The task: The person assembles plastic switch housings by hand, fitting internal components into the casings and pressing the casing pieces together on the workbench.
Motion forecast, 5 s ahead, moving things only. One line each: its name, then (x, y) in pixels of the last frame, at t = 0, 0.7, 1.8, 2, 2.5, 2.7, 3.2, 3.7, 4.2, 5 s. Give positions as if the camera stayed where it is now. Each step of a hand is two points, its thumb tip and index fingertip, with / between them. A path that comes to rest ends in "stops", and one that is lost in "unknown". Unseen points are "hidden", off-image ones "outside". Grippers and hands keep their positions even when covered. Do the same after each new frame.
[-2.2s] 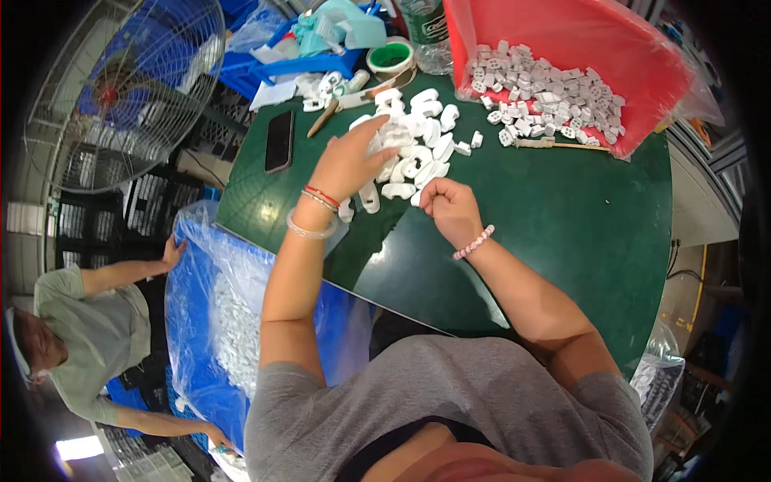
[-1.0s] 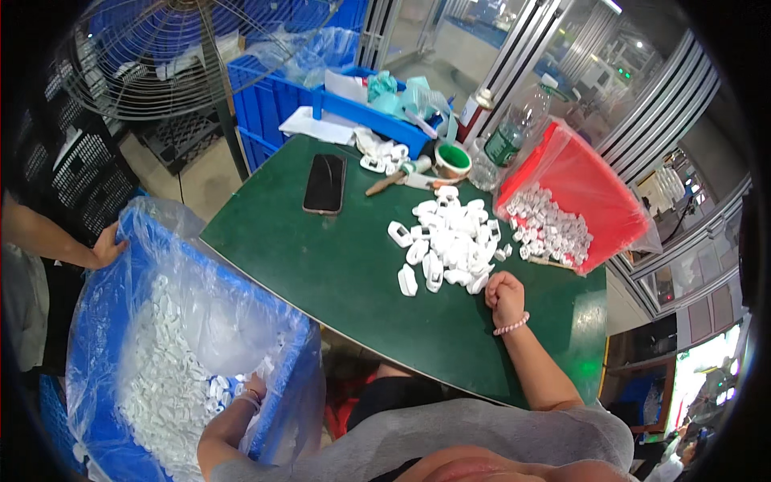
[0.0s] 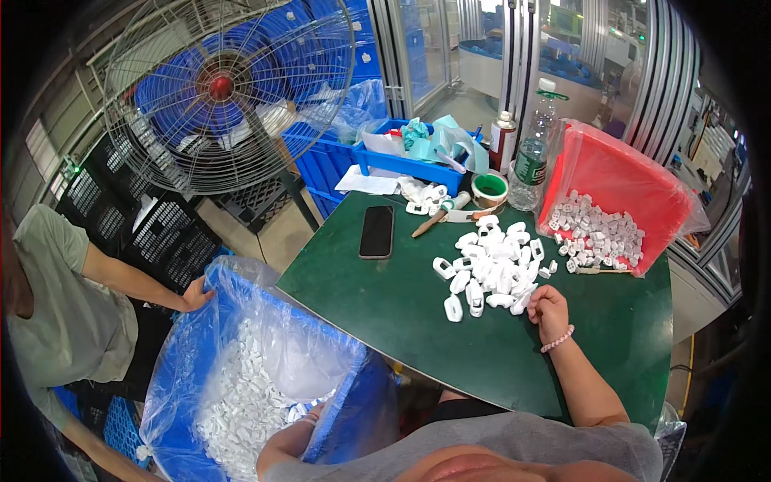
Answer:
white plastic switch casing: hidden hidden hidden hidden (477, 250) (491, 246) (526, 236) (521, 233) (517, 238) (515, 241)
small white switch insert: (553, 266) hidden (547, 264) (553, 260) (554, 267) (563, 264) (552, 225) (524, 215) (519, 221) hidden
handful of white plastic casings: hidden (218, 364) (485, 253) hidden hidden hidden hidden hidden hidden hidden
left hand: (307, 405)/(305, 398) (235, 381)/(213, 360) (503, 260)/(489, 240) (500, 264)/(485, 248) (499, 245)/(484, 237) (519, 238)/(503, 217) (522, 246)/(529, 219) (521, 246)/(519, 221) (524, 253)/(515, 232) (518, 252)/(515, 233)
right hand: (536, 306)/(535, 300) (551, 280)/(551, 263) (544, 276)/(549, 260) (549, 271)/(555, 255) (551, 272)/(555, 261) (558, 267)/(565, 265) (558, 222)/(547, 218) (533, 214)/(517, 213) (524, 222)/(513, 217) (524, 228)/(510, 224)

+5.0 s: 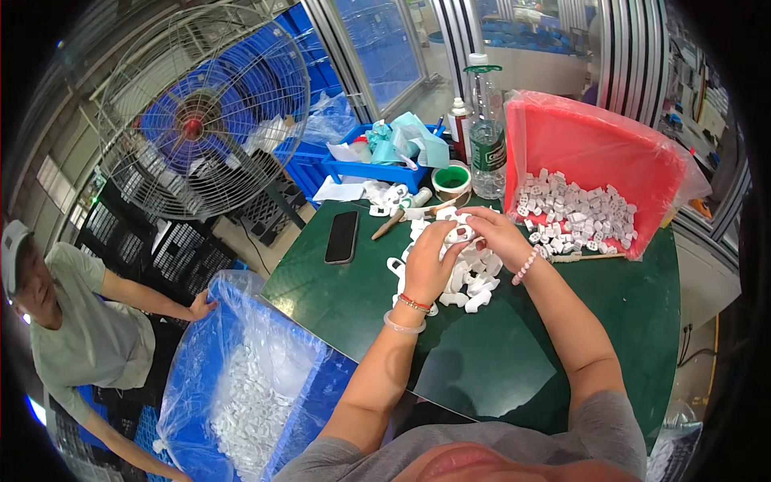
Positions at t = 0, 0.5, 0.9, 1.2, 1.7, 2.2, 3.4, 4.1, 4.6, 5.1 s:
white plastic switch casing: (459, 234) (451, 228) (439, 226) (436, 222) (437, 214) (446, 218) (439, 219) (440, 216) (443, 218) (436, 216)
small white switch insert: hidden hidden (469, 219) (547, 51) hidden hidden hidden hidden hidden hidden
left hand: (462, 245)/(454, 225) (455, 239)/(443, 219) (450, 233)/(434, 215) (443, 223)/(431, 208) (440, 223)/(425, 209) (447, 230)/(435, 210) (434, 226)/(435, 213) (444, 231)/(430, 207) (446, 229)/(433, 211) (437, 225)/(427, 206)
right hand: (468, 219)/(457, 216) (471, 215)/(458, 214) (480, 209)/(469, 208) (552, 62)/(532, 58) (457, 199)/(453, 193) (456, 213)/(446, 211) (452, 216)/(448, 211) (455, 209)/(450, 204) stops

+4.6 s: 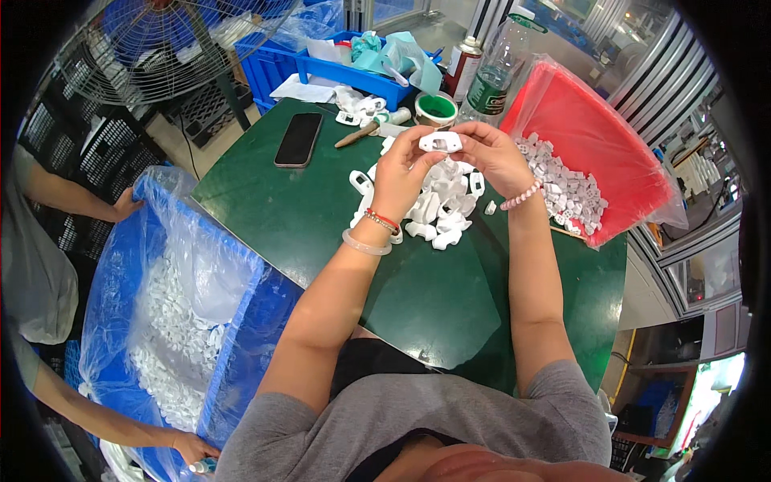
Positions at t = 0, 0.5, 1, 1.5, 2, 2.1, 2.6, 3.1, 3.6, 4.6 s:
white plastic switch casing: (440, 142) (433, 137) (426, 128) (471, 143) (433, 144) (425, 142) (409, 139) (431, 140) (433, 137) (514, 266)
left hand: (441, 154)/(431, 131) (434, 147)/(425, 125) (410, 132)/(413, 116) (453, 152)/(450, 131) (434, 152)/(429, 132) (427, 149)/(420, 131) (410, 143)/(409, 129) (419, 146)/(416, 128) (422, 146)/(415, 127) (437, 166)/(435, 157)
right hand: (462, 135)/(451, 131) (457, 133)/(450, 128) (459, 129)/(454, 122) (476, 142)/(470, 135) (453, 145)/(443, 140) (445, 146)/(437, 142) (434, 139)/(426, 143) (450, 139)/(438, 143) (449, 138)/(440, 138) (500, 219)/(498, 208)

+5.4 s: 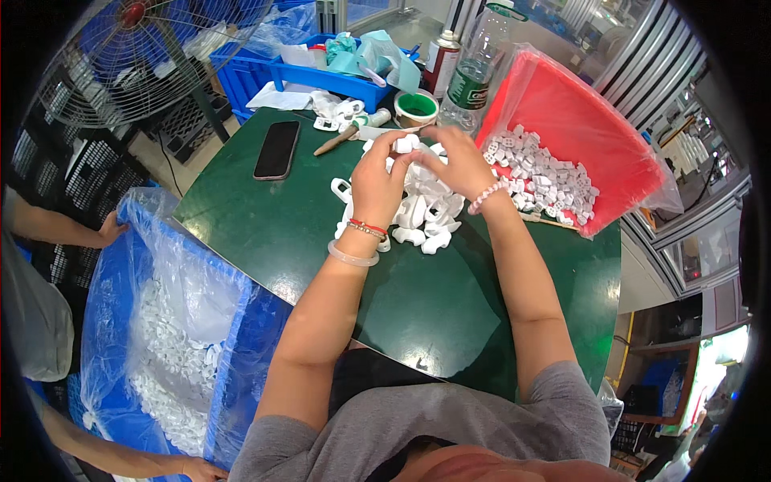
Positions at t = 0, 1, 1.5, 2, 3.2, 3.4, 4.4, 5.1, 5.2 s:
white plastic switch casing: (406, 145) (426, 137) (422, 134) (423, 134) (419, 135) (420, 135) (416, 137) stops
left hand: (418, 154)/(406, 134) (417, 152)/(407, 123) (407, 148)/(400, 128) (413, 149)/(406, 129) (410, 151)/(389, 126) (412, 150)/(395, 125) (411, 151)/(400, 131) stops
right hand: (422, 149)/(428, 141) (452, 121)/(427, 135) (448, 130)/(430, 138) (449, 128)/(429, 132) (446, 130)/(427, 123) (447, 129)/(430, 124) (442, 133)/(428, 120) (433, 141)/(422, 127) (433, 141)/(423, 127)

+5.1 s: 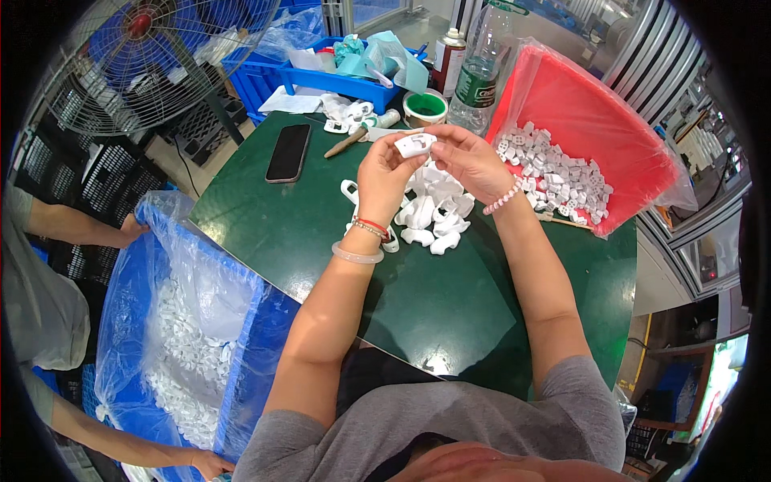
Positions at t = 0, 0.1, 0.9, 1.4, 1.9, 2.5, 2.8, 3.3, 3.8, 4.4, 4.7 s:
white plastic switch casing: (414, 145) (417, 141) (423, 144) (431, 151) (479, 219) (482, 226) stops
white plastic switch casing: hidden hidden hidden hidden hidden hidden (452, 174) (469, 175) (457, 158) (454, 155) (463, 155)
small white switch insert: hidden hidden hidden hidden hidden hidden hidden (502, 169) (491, 162) (475, 154) (485, 159)
left hand: (423, 156)/(410, 137) (424, 155)/(412, 134) (417, 152)/(413, 134) (423, 161)/(416, 141) (427, 179)/(418, 154) (431, 169)/(429, 149) (454, 185)/(457, 161) (470, 188)/(461, 167) (461, 173)/(446, 153) (461, 167)/(444, 146) (461, 179)/(447, 158)
right hand: (439, 142)/(428, 129) (439, 143)/(429, 129) (439, 142)/(429, 143) (445, 148)/(431, 150) (477, 212)/(481, 211) (491, 188)/(487, 169) (491, 170)/(489, 170) (500, 186)/(509, 178) (501, 170)/(502, 166) (490, 151)/(480, 154) (492, 148)/(481, 156)

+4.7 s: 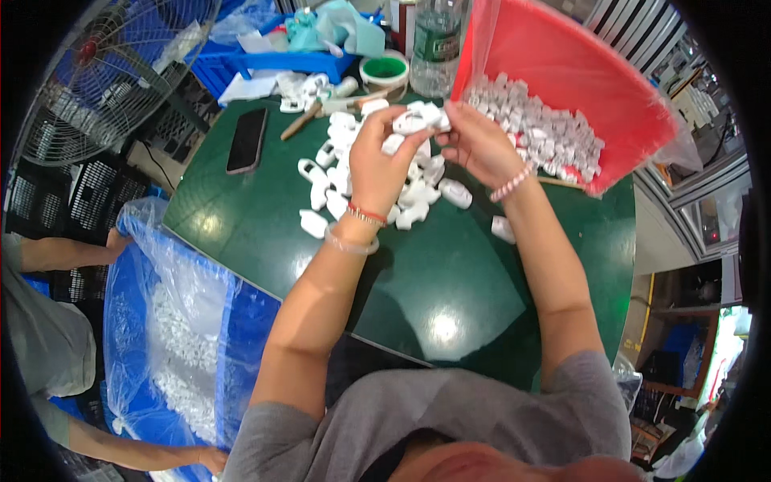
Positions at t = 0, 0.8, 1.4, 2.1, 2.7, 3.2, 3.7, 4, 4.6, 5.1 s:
white plastic switch casing: (417, 119) (412, 128) (427, 128) (418, 120) (424, 127) (406, 110) (434, 125) (443, 120) (434, 123) (435, 124)
left hand: (418, 146)/(399, 125) (414, 143)/(402, 124) (414, 137)/(402, 119) (413, 133)/(391, 119) (416, 139)/(397, 131) (401, 131)/(387, 114) (423, 141)/(426, 124) (430, 140)/(431, 121) (421, 139)/(425, 116) (437, 145)/(432, 117)
right hand: (449, 107)/(438, 118) (439, 123)/(423, 130) (445, 125)/(433, 128) (428, 130)/(420, 125) (425, 133)/(417, 129) (416, 123)/(410, 116) (437, 122)/(425, 120) (440, 119)/(429, 118) (439, 120)/(426, 117) (443, 123)/(432, 121)

